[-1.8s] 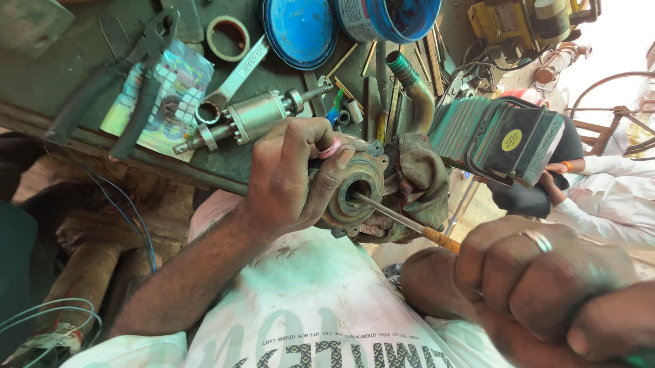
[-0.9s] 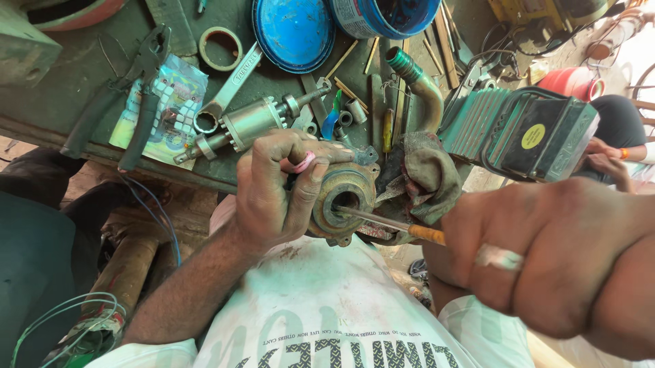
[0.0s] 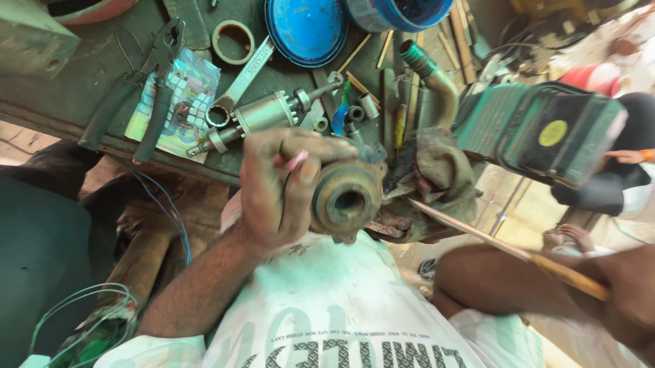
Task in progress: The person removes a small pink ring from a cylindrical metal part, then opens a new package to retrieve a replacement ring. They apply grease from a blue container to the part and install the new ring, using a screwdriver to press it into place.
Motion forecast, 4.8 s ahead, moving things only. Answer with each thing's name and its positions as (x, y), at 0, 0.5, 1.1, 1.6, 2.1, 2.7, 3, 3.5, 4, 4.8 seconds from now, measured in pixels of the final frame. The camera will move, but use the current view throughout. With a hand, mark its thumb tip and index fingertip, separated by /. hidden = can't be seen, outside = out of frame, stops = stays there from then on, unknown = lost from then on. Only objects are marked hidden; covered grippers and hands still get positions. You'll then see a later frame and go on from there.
round metal pump housing with long bolts: (344, 194) (334, 214) (348, 236) (314, 227) (285, 238) (274, 228) (235, 245) (280, 259) (284, 256) (207, 240)
screwdriver with green handle and orange sleeve: (563, 274) (501, 240) (497, 215) (386, 135) (382, 127) stops
small pink ring: (296, 160) (291, 249) (311, 285) (237, 231) (190, 226) (169, 207) (199, 198) (249, 184) (295, 170) hidden
left hand: (312, 161)/(300, 147) (318, 249)/(296, 243) (341, 296)/(295, 278) (249, 238)/(258, 215) (185, 243)/(191, 212) (140, 218)/(168, 196) (151, 167)/(190, 157) (241, 185)/(271, 179) (258, 184)/(286, 178) (157, 188)/(173, 165)
right hand: outside/(646, 354) (557, 292)/(538, 288) (521, 321)/(524, 306) (366, 196)/(375, 197) (333, 207)/(330, 168) (326, 203)/(333, 197) (355, 311)/(373, 296) outside outside (355, 308)/(348, 299)

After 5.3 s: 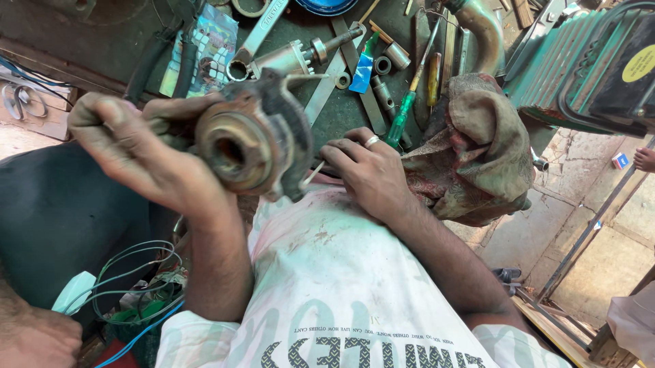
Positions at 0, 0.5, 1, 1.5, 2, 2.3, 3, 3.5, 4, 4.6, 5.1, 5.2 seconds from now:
round metal pump housing with long bolts: (254, 141) (331, 117) (330, 112) (325, 107) (328, 110) (333, 111) (335, 112) (335, 115) (333, 113) (333, 110) (334, 107) (333, 104)
screwdriver with green handle and orange sleeve: (417, 78) (417, 78) (419, 74) (429, 86) outside (532, 241) (434, 158) (471, 196) (446, 173) (425, 141) (397, 116) (382, 106)
small pink ring: hidden (223, 76) (240, 81) (265, 86) (287, 86) (281, 94) (273, 102) (263, 99) (266, 97) (273, 100) (286, 111) (287, 107)
left hand: (108, 108)/(122, 101) (250, 68)/(236, 73) (255, 74)/(239, 82) (284, 90)/(261, 81) (307, 88)/(277, 71) (300, 93)/(272, 80) (297, 98)/(266, 91) (289, 96)/(261, 89) (288, 93)/(261, 88) (291, 97)/(265, 87) (300, 102)/(276, 101) (299, 101)/(275, 97)
right hand: (335, 172)/(327, 150) (362, 163)/(357, 142) (398, 107)/(418, 81) (442, 146)/(425, 116) outside (613, 295)/outside (599, 203)/(600, 258) outside outside/(650, 295) outside/(645, 268) outside/(641, 191) unknown

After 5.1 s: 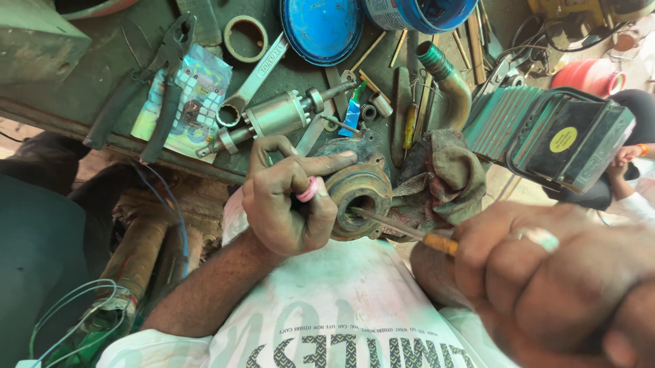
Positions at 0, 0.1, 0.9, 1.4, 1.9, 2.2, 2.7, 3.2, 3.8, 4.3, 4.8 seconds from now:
screwdriver with green handle and orange sleeve: (440, 243) (437, 245) (445, 256) (442, 250) (448, 259) (444, 256) (425, 232) (486, 271) (442, 259) (456, 253) (462, 259)
small pink ring: (308, 189) (312, 189) (301, 183) (304, 188) (304, 183) (303, 185) (308, 191) (300, 189) (289, 195) stops
left hand: (318, 178)/(301, 183) (320, 179)/(303, 182) (314, 170)/(293, 175) (316, 174)/(297, 181) (318, 169)/(297, 175) (315, 171)/(296, 178) (317, 178)/(301, 184) (322, 178)/(294, 196) (314, 179)/(282, 202) stops
right hand: (640, 364)/(608, 344) outside/(609, 354) outside/(606, 366) outside/(611, 356) outside outside/(621, 365) (512, 262)/(516, 273) (626, 313)/(596, 334) (579, 301)/(558, 308) (586, 277)/(562, 295) (568, 305)/(560, 313)

